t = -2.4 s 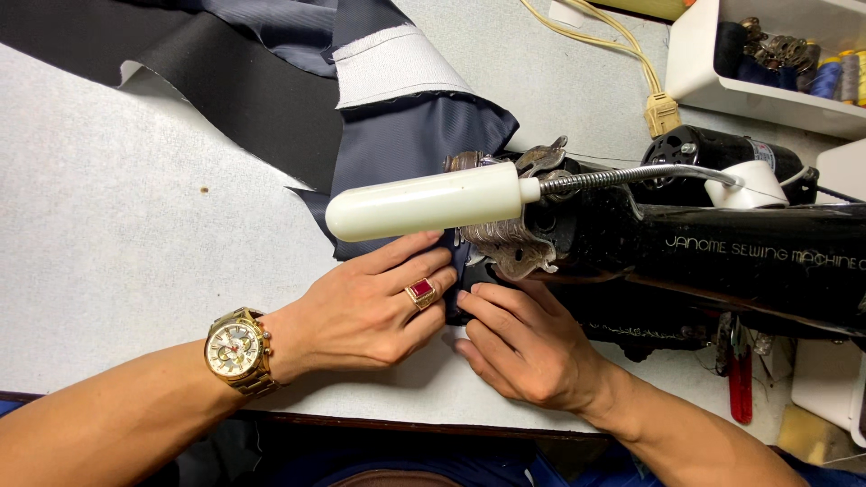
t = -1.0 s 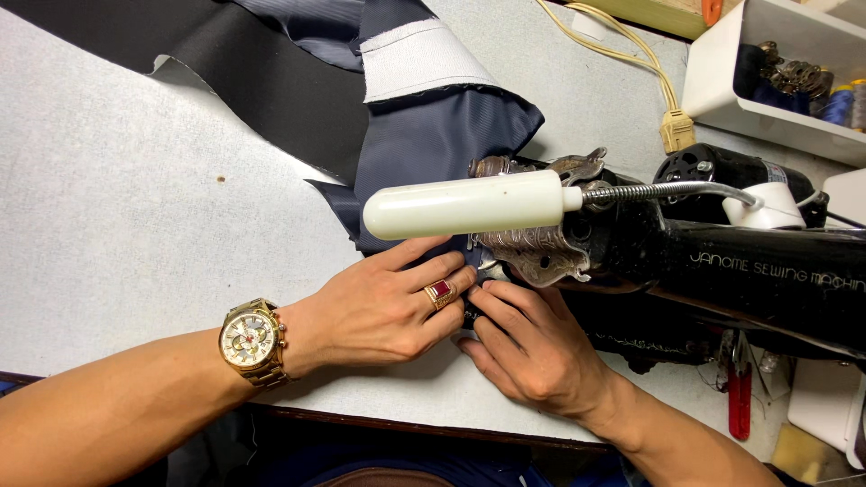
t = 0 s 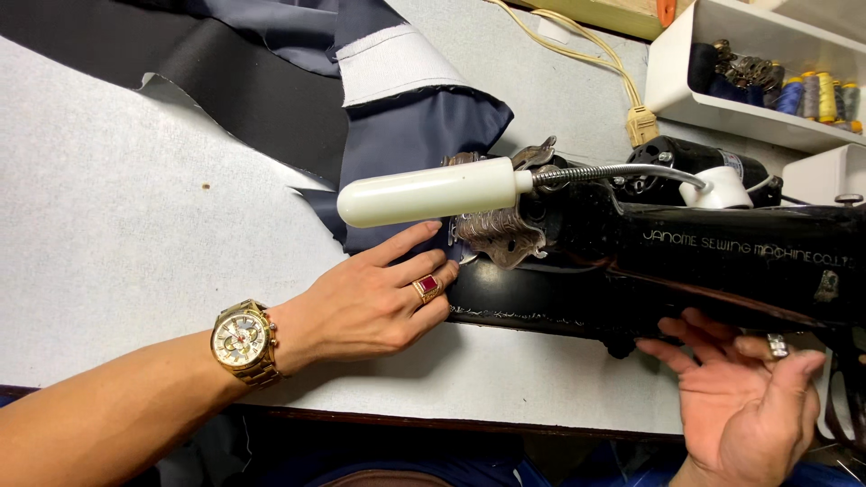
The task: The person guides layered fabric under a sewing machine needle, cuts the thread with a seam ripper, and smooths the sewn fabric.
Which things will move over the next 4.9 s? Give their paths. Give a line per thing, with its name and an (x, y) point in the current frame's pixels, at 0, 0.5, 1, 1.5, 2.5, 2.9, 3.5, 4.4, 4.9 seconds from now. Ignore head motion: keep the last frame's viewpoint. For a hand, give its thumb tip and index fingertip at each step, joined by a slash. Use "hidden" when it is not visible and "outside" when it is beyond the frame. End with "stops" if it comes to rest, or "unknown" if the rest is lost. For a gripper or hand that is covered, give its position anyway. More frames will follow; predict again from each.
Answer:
navy satin and black layered fabric piece with white backing: (349, 115) (350, 114) (352, 110) (355, 112) (353, 118) (356, 117) (357, 110) (359, 97) (316, 88)
left hand: (442, 293)/(424, 298) (439, 291)/(426, 294) (439, 288)/(436, 279) (446, 292)/(450, 279) (445, 293)/(447, 276) (441, 290)/(446, 268) (445, 299)/(451, 259) (445, 298)/(455, 250) (441, 300)/(451, 257)
right hand: (806, 356)/(718, 346) (620, 317)/(593, 326) (505, 181)/(504, 195) (506, 167)/(505, 155) (488, 166)/(476, 116) (473, 177)/(482, 115) (473, 173)/(484, 110) (468, 169)/(494, 104) (534, 156)/(536, 134)

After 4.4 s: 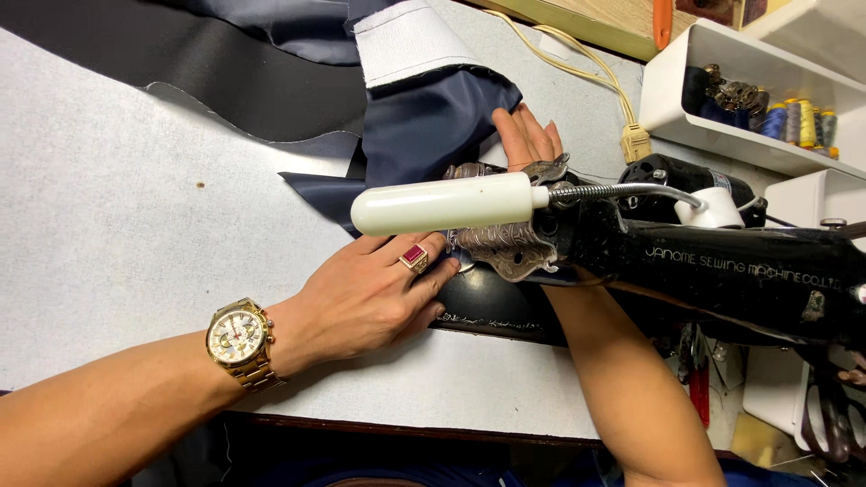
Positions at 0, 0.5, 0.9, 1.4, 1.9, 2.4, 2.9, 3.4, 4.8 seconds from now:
navy satin and black layered fabric piece with white backing: (365, 101) (324, 90) (217, 68) (222, 68) (220, 355) (387, 373) (385, 473) outside outside
red-handled thread snips: (698, 379) (698, 379) (698, 379) (716, 388) (735, 399) (756, 410) (565, 411) (382, 428) (404, 424)
left hand: (444, 305)/(455, 258) (440, 307)/(452, 265) (360, 164)/(361, 136) (357, 179)/(347, 124) (261, 402)/(213, 382) (438, 284)/(407, 251) (353, 398)/(327, 419) (325, 462)/(333, 483) (293, 474)/(327, 450)
right hand: (469, 177)/(498, 115) (538, 168)/(539, 147) (780, 339)/(762, 309) (794, 423)/(809, 404) (694, 390)/(705, 377) (743, 439)/(769, 405) (599, 416)/(599, 382) (360, 466)/(364, 434) (367, 443)/(401, 474)

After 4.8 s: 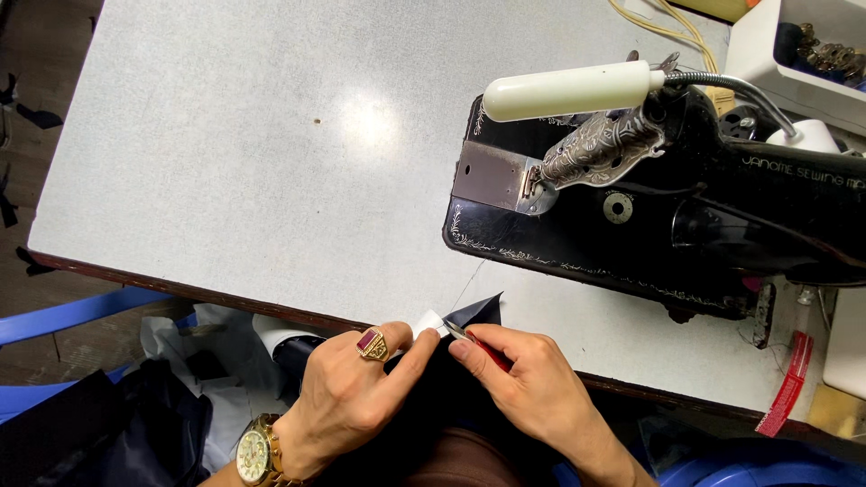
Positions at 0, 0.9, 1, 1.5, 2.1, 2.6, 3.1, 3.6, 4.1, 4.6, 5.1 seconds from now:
navy satin and black layered fabric piece with white backing: (433, 386) (465, 407) (487, 420) (510, 409) (337, 240) (313, 189) (359, 245) (368, 282) stops
red-handled thread snips: (480, 346) (813, 397) (818, 411) (756, 445) (544, 316) (415, 264) (339, 234) (334, 224) (365, 218) (359, 210) (354, 209)
left hand: (407, 342)/(433, 328) (433, 333)/(434, 333) (458, 340)/(455, 343) (381, 472)/(382, 451) (436, 374)/(435, 324) (284, 231)/(310, 227) (345, 227)/(342, 238) (331, 221)/(357, 192) (360, 204)/(369, 207) (354, 201)/(359, 209) (351, 201)/(362, 202)
right hand: (454, 347)/(483, 378) (798, 393)/(807, 402) (801, 400)/(800, 394) outside/(712, 384) (587, 328)/(537, 276) (391, 250)/(403, 226) (424, 255)/(424, 225) (377, 262)/(383, 252) (383, 261)/(394, 257) stops

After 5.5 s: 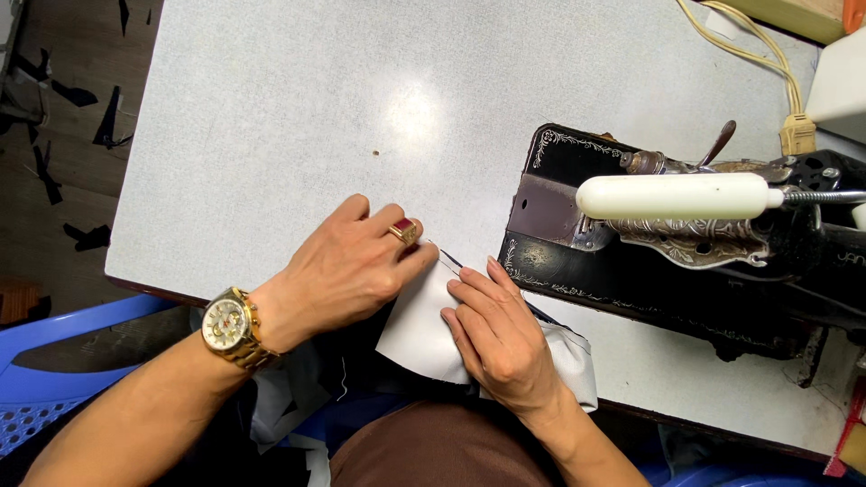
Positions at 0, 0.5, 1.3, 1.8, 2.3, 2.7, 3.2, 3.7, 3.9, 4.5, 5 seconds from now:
navy satin and black layered fabric piece with white backing: (430, 338) (431, 341) (456, 320) (505, 324) (478, 368) (477, 351) (485, 345) (486, 348) (486, 349) (488, 351) (466, 311)
red-handled thread snips: (408, 246) (403, 244) (424, 367) (427, 367) (411, 321) (433, 296) (420, 304) (413, 312) (412, 312) (423, 317) (377, 297)
left hand: (406, 246)/(410, 252) (397, 240)/(412, 245) (452, 364)/(440, 360) (473, 353)/(431, 384) (460, 318)/(451, 348) (437, 301)/(449, 284) (447, 313)/(449, 296) (445, 320)/(450, 296) (445, 323)/(450, 299) (448, 324)/(447, 309) (419, 291)/(385, 318)
right hand: (445, 315)/(452, 312) (445, 315)/(452, 314) (490, 302)/(507, 280) (518, 334)/(562, 257) (476, 348)/(482, 281) (490, 306)/(497, 271) (488, 304)/(492, 279) (489, 304)/(493, 279) (487, 305)/(493, 278) (486, 308)/(492, 280) (536, 336)/(536, 336)

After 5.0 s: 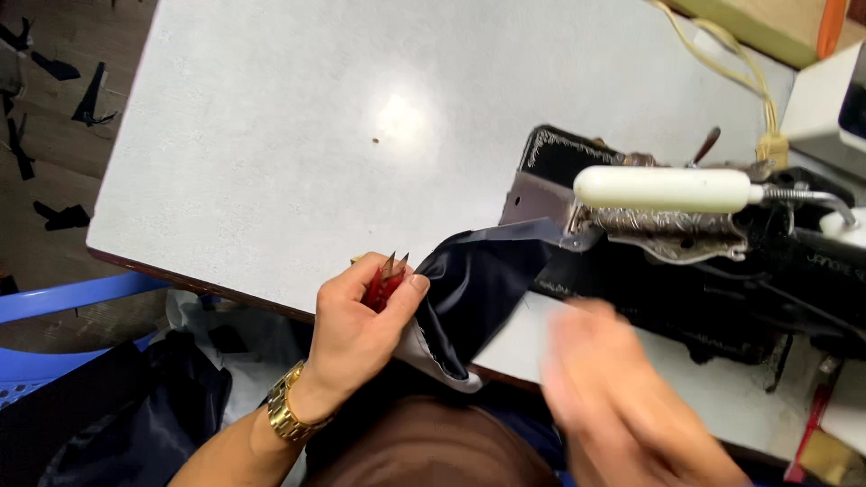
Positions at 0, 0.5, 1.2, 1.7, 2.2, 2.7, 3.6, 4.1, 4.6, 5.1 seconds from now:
navy satin and black layered fabric piece with white backing: (467, 304) (357, 306) (371, 197) (379, 243) (411, 367) (371, 299) (383, 252) (386, 239) (407, 224) (408, 201)
red-handled thread snips: (384, 283) (267, 217) (770, 411) (797, 398) stops
left hand: (423, 282)/(389, 305) (267, 193)/(322, 186) (359, 271)/(298, 260) (375, 315)/(393, 334) (246, 245)/(274, 239) (171, 221)/(208, 184) (315, 158)/(314, 111) (387, 221)/(419, 179) (399, 256)/(402, 196) (410, 299)/(419, 260)
right hand: (543, 321)/(542, 322) outside (758, 423)/(743, 423) (375, 386)/(425, 308) (596, 377)/(573, 382) (547, 305)/(567, 298) (401, 330)/(410, 296) (392, 337)/(405, 307) (429, 274)/(442, 246) (452, 215)/(456, 194)

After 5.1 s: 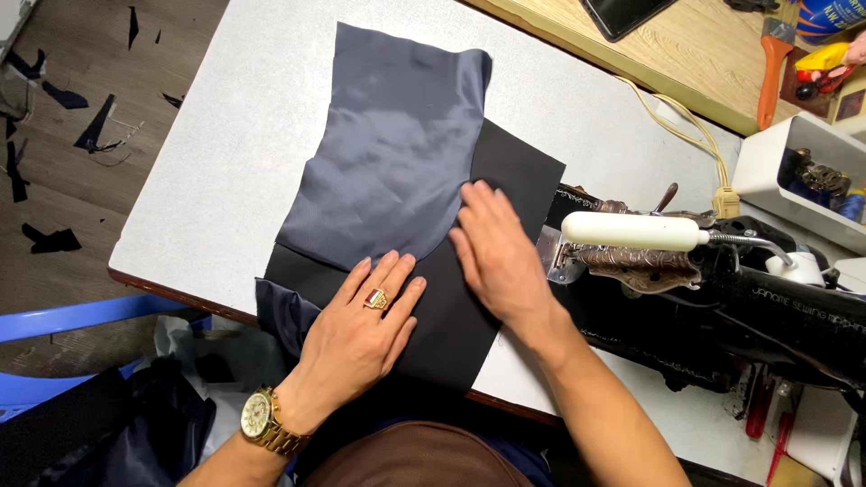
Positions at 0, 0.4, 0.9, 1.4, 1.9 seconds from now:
navy satin and black layered fabric piece with white backing: (413, 223) (415, 212) (412, 206) (402, 209) (384, 200)
left hand: (414, 312)/(423, 277) (405, 308)/(416, 275) (401, 302)/(408, 277) (403, 323)/(406, 310) (369, 324)/(366, 288)
right hand: (452, 236)/(455, 217) (450, 227)/(455, 206) (524, 184)/(519, 161) (452, 212)/(447, 201) (417, 240)/(422, 229)

